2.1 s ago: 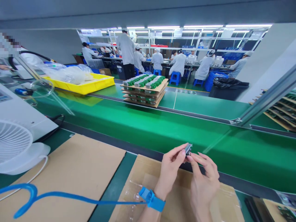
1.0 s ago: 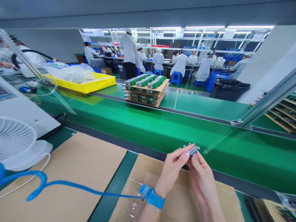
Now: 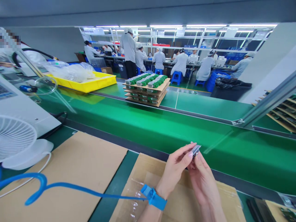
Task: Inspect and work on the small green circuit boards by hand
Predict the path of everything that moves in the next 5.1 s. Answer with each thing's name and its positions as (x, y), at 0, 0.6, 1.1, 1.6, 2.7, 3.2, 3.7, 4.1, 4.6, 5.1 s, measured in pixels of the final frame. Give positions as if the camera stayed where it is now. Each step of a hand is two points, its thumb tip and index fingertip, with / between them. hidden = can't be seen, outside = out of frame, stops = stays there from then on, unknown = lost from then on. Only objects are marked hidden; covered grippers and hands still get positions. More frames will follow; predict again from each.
small green circuit board with display: (196, 150) (196, 153) (196, 153) (196, 154) (185, 150) (192, 151) (191, 154) (195, 154) stops
left hand: (193, 154)/(197, 145) (194, 155)/(196, 147) (193, 154)/(196, 147) (194, 156)/(197, 148) (182, 145)/(188, 141) (194, 158)/(188, 142) (195, 160)/(191, 146) (199, 162)/(193, 144) stops
right hand: (196, 153)/(193, 145) (196, 154)/(192, 153) (196, 155)/(192, 153) (197, 155)/(194, 154) (196, 152)/(189, 146) (196, 151)/(189, 145) (197, 151)/(190, 148) (198, 152)/(193, 148) stops

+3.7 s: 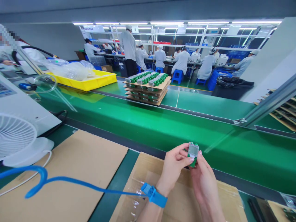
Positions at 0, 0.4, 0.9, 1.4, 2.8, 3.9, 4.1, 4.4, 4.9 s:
small green circuit board with display: (193, 154) (196, 154) (197, 153) (197, 154) (185, 152) (181, 152) stops
left hand: (197, 160)/(192, 145) (201, 161)/(195, 144) (201, 161)/(196, 145) (201, 160)/(195, 144) (181, 143)/(194, 147) (179, 142)/(187, 152) (177, 142)/(186, 151) (177, 142)/(187, 150) (177, 145)/(187, 152)
right hand: (199, 151)/(191, 147) (200, 152)/(194, 147) (201, 151)/(196, 146) (201, 151)/(196, 146) (193, 152)/(190, 149) (186, 153)/(185, 153) (186, 152)/(184, 152) (187, 152)/(184, 151) (186, 153)/(184, 155)

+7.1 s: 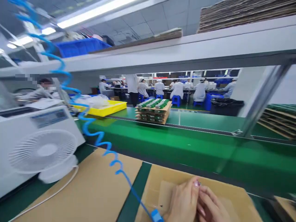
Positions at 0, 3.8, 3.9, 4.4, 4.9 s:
small green circuit board with display: (199, 184) (204, 192) (205, 194) stops
left hand: (195, 181)/(200, 178) (207, 183)/(211, 188) (209, 184)/(212, 189) (209, 189)/(212, 190) (209, 190)/(212, 194)

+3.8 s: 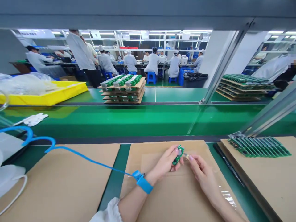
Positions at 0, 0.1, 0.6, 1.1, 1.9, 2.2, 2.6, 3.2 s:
small green circuit board with display: (178, 155) (179, 156) (180, 154) (180, 154) (182, 156) (182, 157) stops
left hand: (181, 148)/(183, 150) (182, 148)/(184, 150) (182, 151)/(184, 151) (182, 152)/(184, 153) (184, 153)/(185, 158) (185, 152)/(185, 158) (185, 153)/(186, 159) (187, 154)/(187, 162)

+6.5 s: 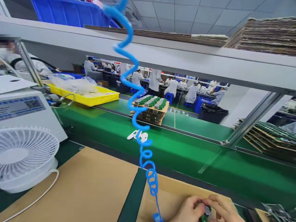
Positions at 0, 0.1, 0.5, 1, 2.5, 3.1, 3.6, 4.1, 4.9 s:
small green circuit board with display: (205, 215) (205, 217) (206, 208) (205, 203) (205, 191) (215, 217) outside (285, 221) (280, 218)
left hand: (210, 201)/(209, 204) (209, 200)/(209, 205) (211, 199)/(211, 201) (208, 195)/(208, 193) (213, 196)/(200, 180) (226, 217)/(211, 210) (221, 212)/(208, 208) (219, 212)/(211, 209) (220, 212)/(212, 209)

